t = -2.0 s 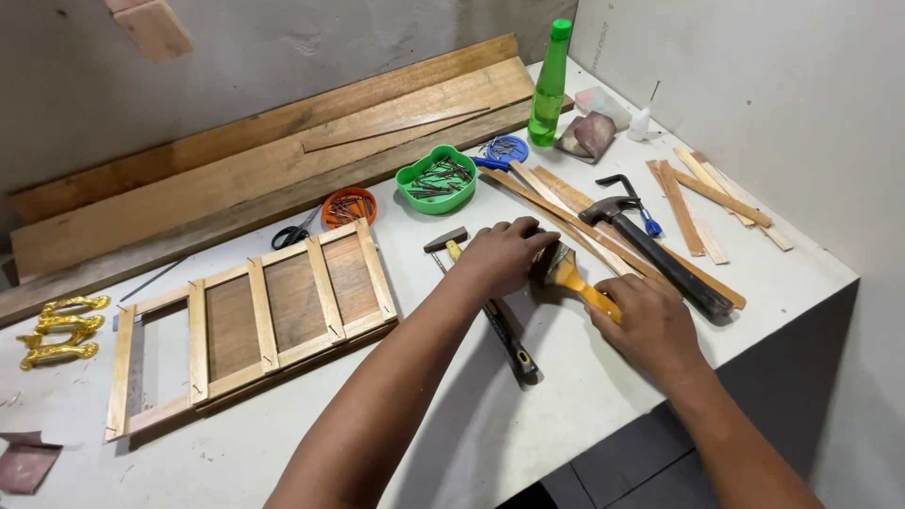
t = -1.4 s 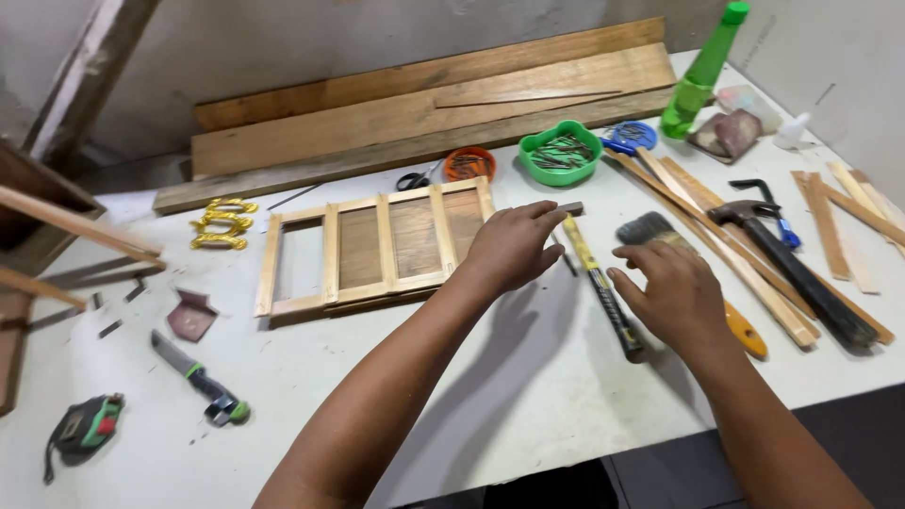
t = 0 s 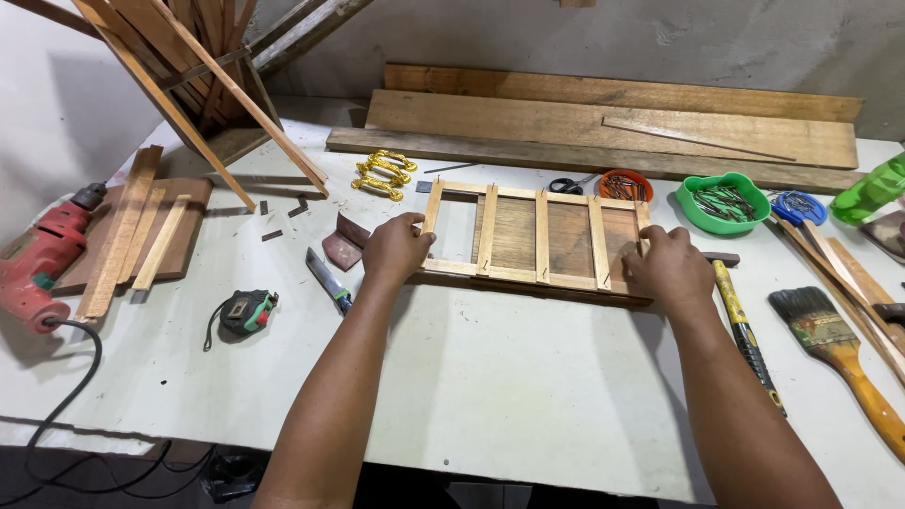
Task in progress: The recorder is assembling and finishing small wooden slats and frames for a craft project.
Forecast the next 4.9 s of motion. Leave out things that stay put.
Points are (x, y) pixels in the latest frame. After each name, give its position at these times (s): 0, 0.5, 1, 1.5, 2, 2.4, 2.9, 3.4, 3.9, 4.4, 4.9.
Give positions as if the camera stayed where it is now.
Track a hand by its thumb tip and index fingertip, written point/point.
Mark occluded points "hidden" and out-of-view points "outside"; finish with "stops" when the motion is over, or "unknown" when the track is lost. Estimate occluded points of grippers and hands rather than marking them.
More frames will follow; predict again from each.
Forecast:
ladder-like wooden frame: (540, 240) (551, 192) (594, 177) (698, 159) (729, 108) (715, 112) (705, 120) (702, 118) (697, 120) stops
left hand: (433, 238)/(421, 220) (430, 209)/(411, 179) (462, 196)/(448, 169) (561, 166)/(553, 138) (604, 119)/(595, 91) (599, 119)/(589, 95) (598, 121)/(591, 100) (595, 123)/(587, 99) (592, 119)/(583, 97) (594, 113)/(586, 89) (595, 113)/(586, 89)
right hand: (625, 255)/(646, 236) (657, 225)/(691, 184) (700, 225)/(742, 186) (811, 215)/(860, 182) (835, 151)/(872, 130) (813, 147)/(848, 129) (790, 156)/(825, 141) (790, 153)/(823, 137) (787, 149)/(823, 134) (780, 146)/(814, 131) (778, 149)/(812, 134)

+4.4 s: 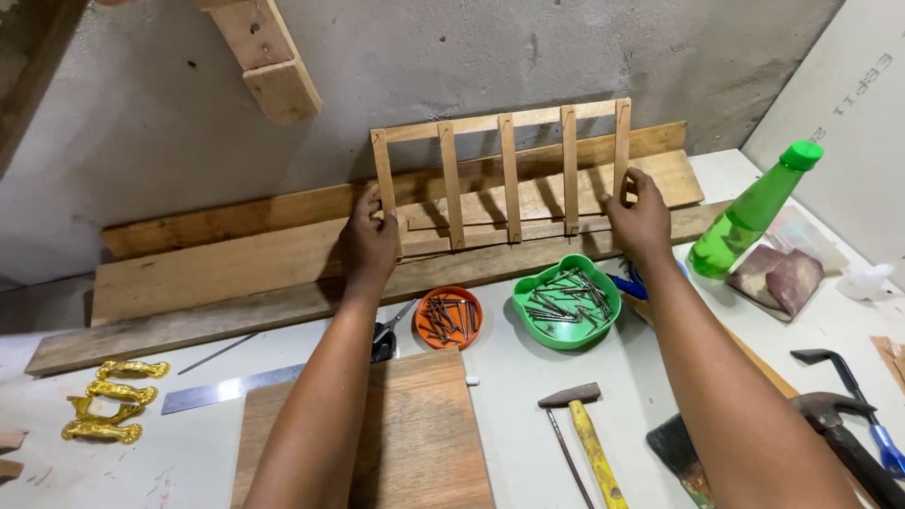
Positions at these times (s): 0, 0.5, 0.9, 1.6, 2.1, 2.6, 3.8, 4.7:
left hand: (393, 211)/(374, 185) (393, 211)/(375, 185) (395, 211)/(376, 186) (387, 248)/(369, 215) (340, 453)/(296, 397) outside/(258, 459) outside outside
right hand: (603, 196)/(633, 170) (603, 199)/(632, 173) (604, 200)/(633, 175) (593, 239)/(620, 192) (441, 440)/(451, 375) (440, 474)/(464, 414) outside/(219, 508) outside

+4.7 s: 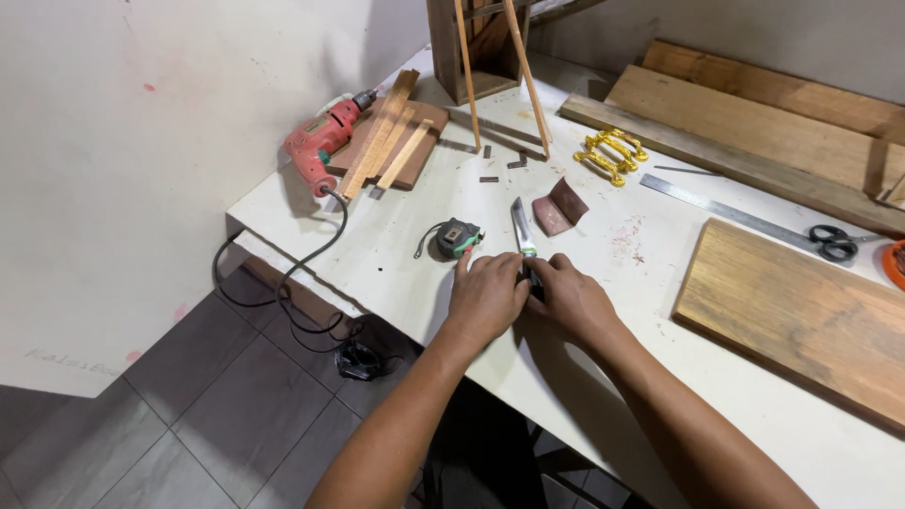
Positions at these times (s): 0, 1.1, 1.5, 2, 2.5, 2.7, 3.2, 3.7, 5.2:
long yellowish wooden slat: (379, 131) (379, 131) (373, 129) (381, 129) (383, 120) (381, 127) (384, 99) (396, 133) (411, 130)
long pale wooden slat: hidden hidden hidden (286, 39) (286, 39) (286, 39) (286, 39) (286, 39) (378, 119)
left hand: (525, 285)/(518, 258) (351, 180)/(349, 177) (353, 183)/(345, 169) (366, 186)/(354, 169) (372, 175)/(355, 146) (383, 174)/(362, 149) (363, 165)/(363, 151) (378, 174)/(370, 160) (389, 185)/(376, 179)
right hand: (527, 298)/(530, 259) (374, 192)/(367, 161) (362, 186)/(357, 161) (373, 184)/(366, 154) (377, 149)/(377, 141) (381, 144)/(389, 118) (383, 133)/(379, 129) (384, 152)/(393, 130) (393, 160)/(397, 143)

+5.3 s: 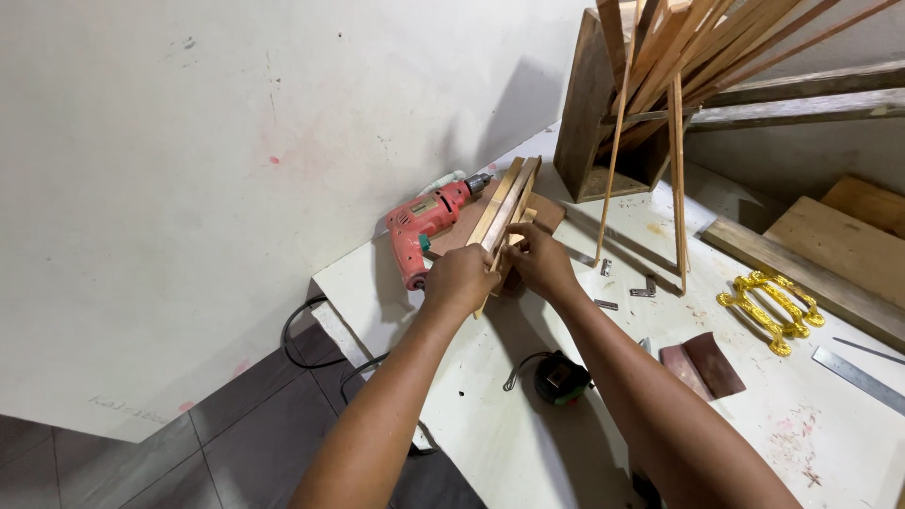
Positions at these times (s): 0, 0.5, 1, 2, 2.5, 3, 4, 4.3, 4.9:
long yellowish wooden slat: (518, 219) (521, 219) (578, 238) outside outside outside outside stops
long pale wooden slat: (503, 219) (500, 243) stops
folded reddish sandpaper: (703, 368) (703, 368) (703, 368) (703, 368) (703, 368) (703, 368) (703, 368) (700, 372) (732, 389)
left hand: (495, 277)/(487, 266) (516, 272)/(505, 251) (608, 280)/(623, 265) outside outside outside (752, 450)/(769, 428) (691, 397)/(703, 376) (703, 414)/(772, 375)
right hand: (505, 250)/(510, 228) (537, 259)/(532, 234) (650, 324)/(657, 296) outside outside outside (781, 473)/(785, 433) (717, 420)/(723, 385) (784, 422)/(779, 406)

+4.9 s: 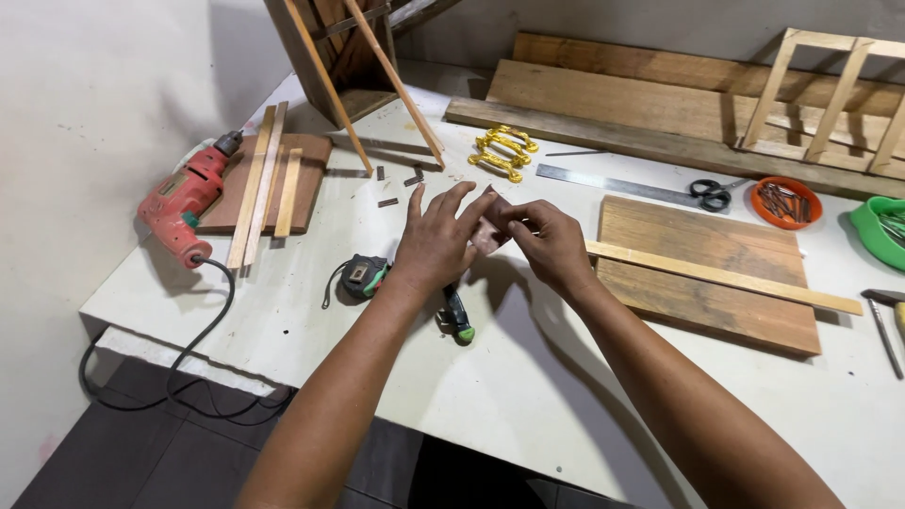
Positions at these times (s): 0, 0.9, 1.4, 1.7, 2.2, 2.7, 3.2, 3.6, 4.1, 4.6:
long yellowish wooden slat: (714, 274) (714, 274) (661, 270) (633, 259) (628, 260) (630, 260) (623, 261) (633, 260) (624, 261) (631, 259)
folded reddish sandpaper: (489, 222) (655, 259) (719, 279) (689, 267) (684, 264) (749, 262) (692, 264) (764, 265) (692, 263) (742, 263)
left hand: (470, 247)/(489, 194) (661, 260)/(657, 250) (715, 294)/(716, 259) (659, 273)/(666, 261) (669, 289)/(649, 274) (690, 315)/(655, 262) (662, 301)/(648, 262) (670, 301)/(653, 263) (655, 304)/(646, 264) (660, 301)/(652, 261)
right hand: (511, 224)/(508, 215) (678, 264)/(675, 256) (759, 294)/(754, 281) (718, 293)/(709, 276) (696, 284)/(696, 262) (756, 280)/(756, 258) (705, 289)/(700, 262) (770, 298)/(767, 262) (697, 285)/(697, 261) (760, 286)/(748, 261)

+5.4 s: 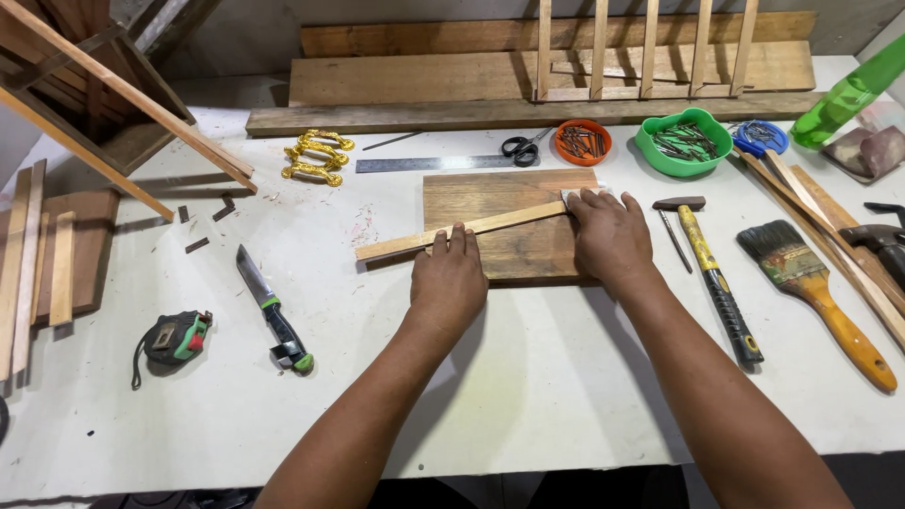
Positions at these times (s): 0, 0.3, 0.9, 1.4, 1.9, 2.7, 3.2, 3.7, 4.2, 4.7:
long yellowish wooden slat: (484, 225) (486, 226) (481, 227) (485, 226) (481, 229) (522, 226) (528, 226) (541, 226) stops
folded reddish sandpaper: (575, 198) (491, 219) (571, 201) (489, 219) (567, 206) (526, 226) (538, 227) (455, 235) (534, 224) (429, 230)
left hand: (468, 265)/(463, 229) (475, 265)/(468, 231) (470, 270)/(460, 231) (479, 271)/(471, 226) (472, 257)/(457, 244) (498, 237)/(502, 217) (569, 252)/(549, 219) (516, 278)/(465, 225) (576, 257)/(550, 217) (492, 263)/(442, 221)
right hand: (589, 226)/(569, 197) (495, 246)/(485, 220) (586, 222)/(569, 201) (498, 250)/(485, 223) (577, 230)/(559, 204) (530, 251)/(519, 223) (575, 240)/(572, 219) (581, 238)/(577, 219) (575, 242)/(570, 218) (585, 237)/(578, 222)

